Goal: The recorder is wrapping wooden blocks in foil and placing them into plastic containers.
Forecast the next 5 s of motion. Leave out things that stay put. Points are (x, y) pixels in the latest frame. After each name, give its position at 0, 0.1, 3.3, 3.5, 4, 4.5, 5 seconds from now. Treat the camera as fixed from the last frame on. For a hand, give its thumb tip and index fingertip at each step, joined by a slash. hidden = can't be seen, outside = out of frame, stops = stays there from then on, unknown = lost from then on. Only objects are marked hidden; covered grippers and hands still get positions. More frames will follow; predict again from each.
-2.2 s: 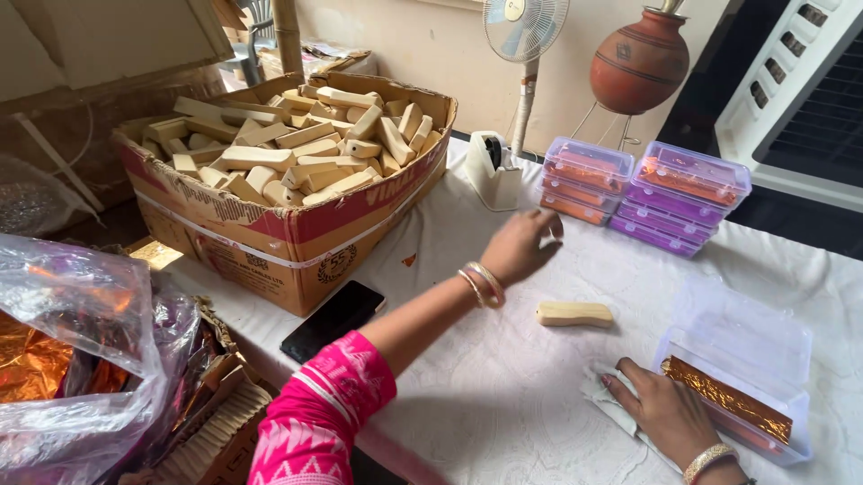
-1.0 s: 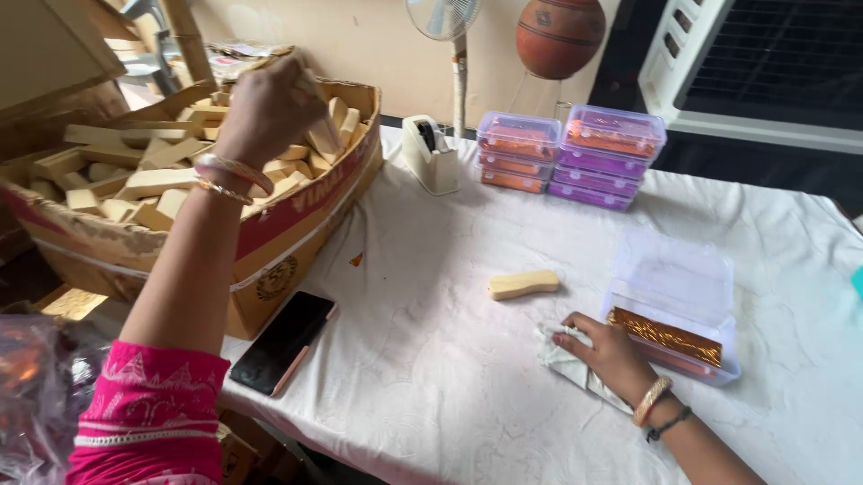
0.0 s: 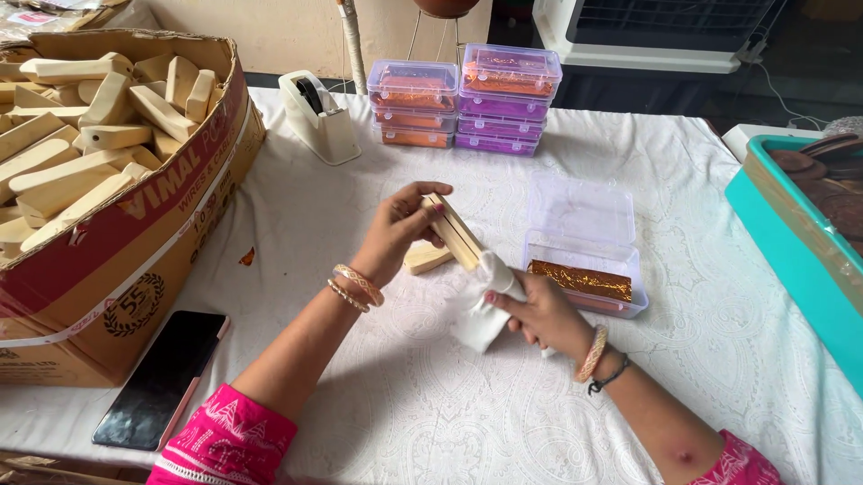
pale wooden block: (454, 232) (447, 225) (428, 231) stops
white wiping cloth: (487, 302) (536, 249) hidden (673, 261) stops
orange and silver foil sheet: hidden hidden outside (358, 333) (473, 309) (477, 301) (478, 324)
left hand: (446, 213)/(455, 197) (430, 205)/(430, 200) outside (300, 303)/(317, 302) (455, 256)/(458, 247) (416, 274)/(442, 265) (463, 282)/(465, 260)
right hand: (489, 297)/(487, 291) (549, 245)/(548, 237) (586, 198)/(578, 194) (521, 268)/(501, 250) (506, 270)/(502, 264) (538, 261)/(538, 247) (451, 375)/(450, 309)

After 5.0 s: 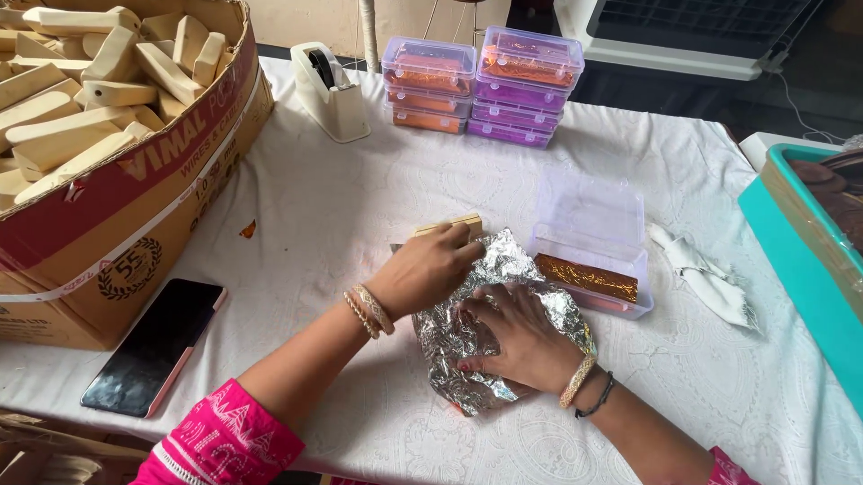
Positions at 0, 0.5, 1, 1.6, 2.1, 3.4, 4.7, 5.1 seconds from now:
pale wooden block: (452, 234) (452, 234) (460, 234) (453, 212) (481, 264) (485, 310) stops
pale wooden block: (449, 225) (449, 225) (459, 224) (452, 201) (480, 252) (483, 297) (488, 302) (488, 302)
orange and silver foil sheet: (492, 323) (474, 325) (470, 323) (471, 323) (484, 333) (491, 334) (490, 322) (494, 318)
left hand: (480, 279)/(483, 256) (401, 372)/(461, 296) (446, 239)/(445, 209) (449, 227)/(437, 207) (478, 266)/(470, 257) (457, 267)/(431, 247) (455, 304)/(454, 293) (456, 322)/(483, 285)
right hand: (461, 373)/(464, 305) (492, 341)/(515, 299) (466, 354)/(470, 298) (467, 350)/(472, 297) (488, 305)/(513, 285) (500, 325)/(499, 284) (519, 285)/(521, 235) (537, 291)/(532, 279)

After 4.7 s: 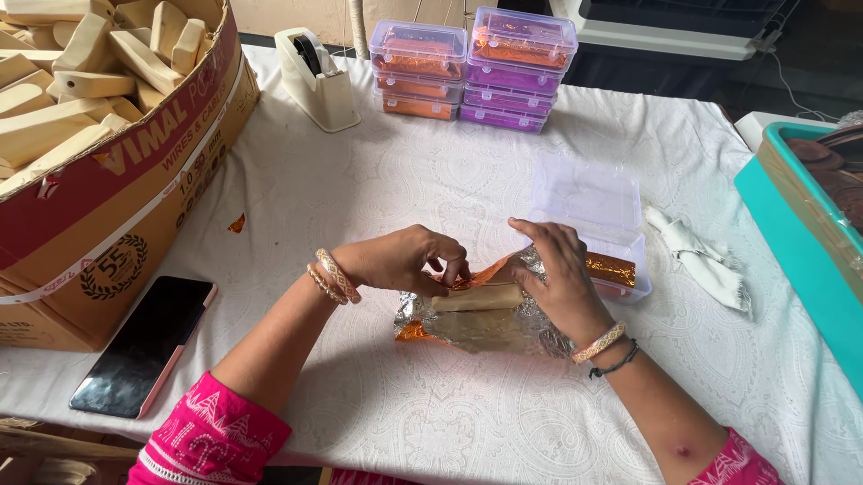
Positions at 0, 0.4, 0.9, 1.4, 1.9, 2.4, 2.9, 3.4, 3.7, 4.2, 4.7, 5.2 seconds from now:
orange and silver foil sheet: (483, 313) (486, 308) (491, 313) (489, 315) (484, 317) (475, 318) (479, 317) (479, 305) (478, 294) (488, 275) (510, 234) (506, 232)
clear lilac hinged plastic container: (589, 236) (589, 236) (589, 236) (589, 236) (589, 236) (589, 236) (589, 236) (589, 236) (589, 236) (585, 226) (644, 203) (648, 212)
left hand: (447, 295)/(446, 284) (449, 314)/(475, 276) (460, 307)/(471, 299) (449, 318)/(461, 315) (440, 313)/(452, 319) (421, 274)/(408, 274) (453, 323)/(460, 278) (449, 298)/(466, 265) (446, 281)/(467, 255) (451, 276)/(463, 242) (475, 231)/(484, 205) (481, 238)/(490, 208)
right hand: (511, 274)/(512, 224) (529, 280)/(524, 268) (540, 310)/(543, 298) (542, 334)/(551, 320) (491, 309)/(483, 271) (491, 315)/(483, 274) (492, 323)/(481, 272) (503, 318)/(480, 259) (500, 309)/(477, 252) (555, 277)/(555, 249) (599, 243)/(614, 233) (520, 242)/(514, 195)

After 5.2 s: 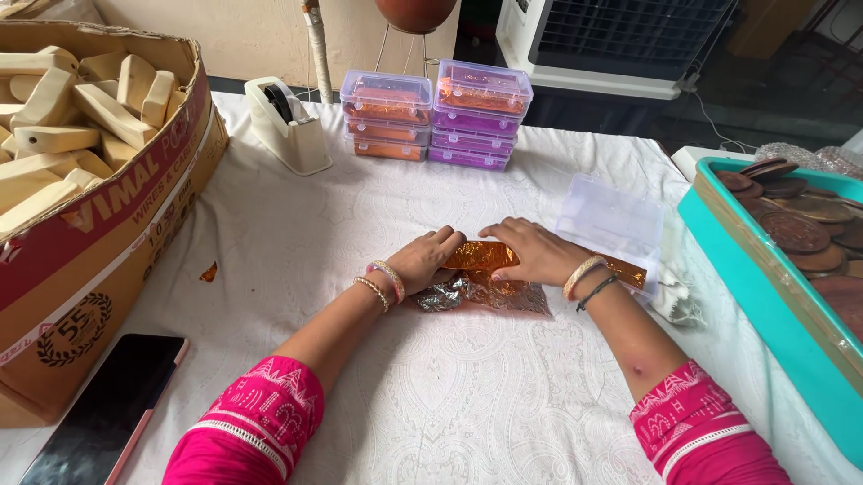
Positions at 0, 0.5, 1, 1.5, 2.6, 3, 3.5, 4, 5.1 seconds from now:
orange and silver foil sheet: (479, 269) (476, 270) (478, 270) (480, 271) (472, 272) (468, 272) (473, 266) (471, 269) (462, 261)
left hand: (454, 276)/(461, 246) (449, 267)/(460, 244) (458, 273)/(461, 244) (454, 279)/(463, 248) (453, 276)/(461, 254) (455, 277)/(462, 255) (456, 278)/(464, 255) (453, 275)/(461, 253) (448, 252)/(461, 245)
right hand: (492, 279)/(484, 233) (503, 283)/(486, 239) (501, 284)/(481, 240) (504, 285)/(481, 244) (488, 311)/(496, 302) (478, 318)/(488, 298) (472, 307)/(470, 288) (514, 313)/(472, 276) (480, 253)/(484, 247)

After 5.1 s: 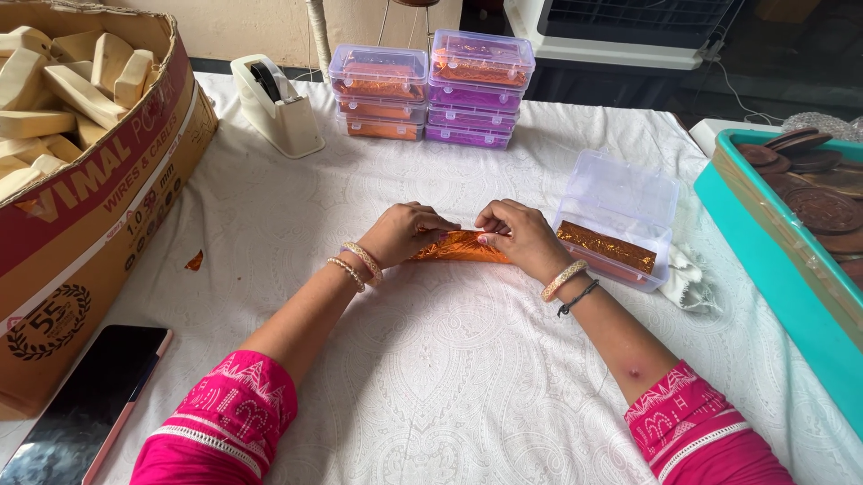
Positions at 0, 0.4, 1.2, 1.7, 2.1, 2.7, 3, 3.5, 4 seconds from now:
orange and silver foil sheet: (460, 245) (463, 250) (469, 263) (471, 265) (473, 264) (467, 261) (456, 262) stops
left hand: (445, 236)/(459, 228) (448, 240)/(460, 232) (440, 280)/(459, 253) (440, 276)/(448, 254) (443, 270)/(446, 252) (440, 280)/(450, 250) (421, 287)/(432, 249) (412, 289)/(427, 242) (412, 283)/(427, 241)
right hand: (478, 237)/(483, 230) (483, 241)/(479, 237) (495, 288)/(486, 251) (506, 282)/(486, 250) (507, 265)/(490, 248) (499, 277)/(490, 251) (481, 285)/(482, 252) stops

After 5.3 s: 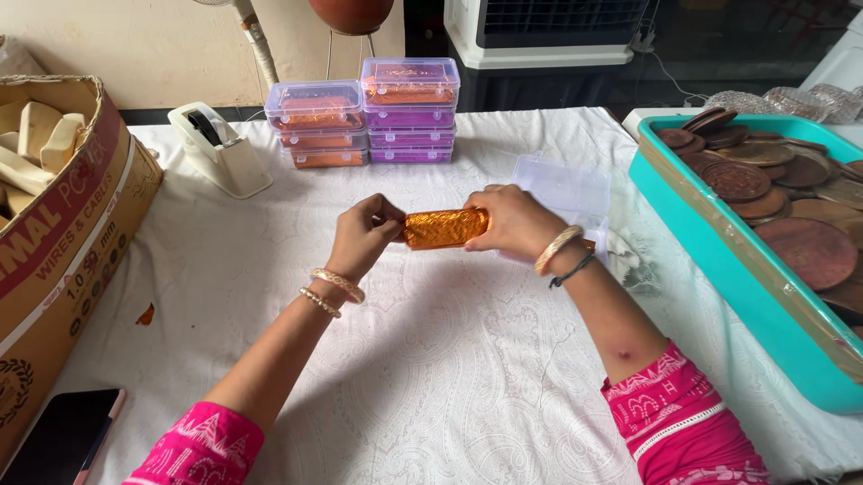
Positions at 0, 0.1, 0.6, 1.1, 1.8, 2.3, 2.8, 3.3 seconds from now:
orange and silver foil sheet: (445, 228) (470, 212) (547, 209) (551, 218) (555, 223) stops
left hand: (401, 225)/(403, 221) (425, 206)/(426, 203) (527, 210)/(514, 199) (530, 215)/(520, 203) (529, 211)/(522, 213) (530, 222)/(520, 206) stops
right hand: (467, 252)/(469, 219) (490, 234)/(491, 200) (569, 229)/(573, 207) (569, 239)/(573, 216) (574, 216)/(575, 217) (578, 216)/(580, 213) (585, 201)/(587, 203) (584, 206)/(589, 202)

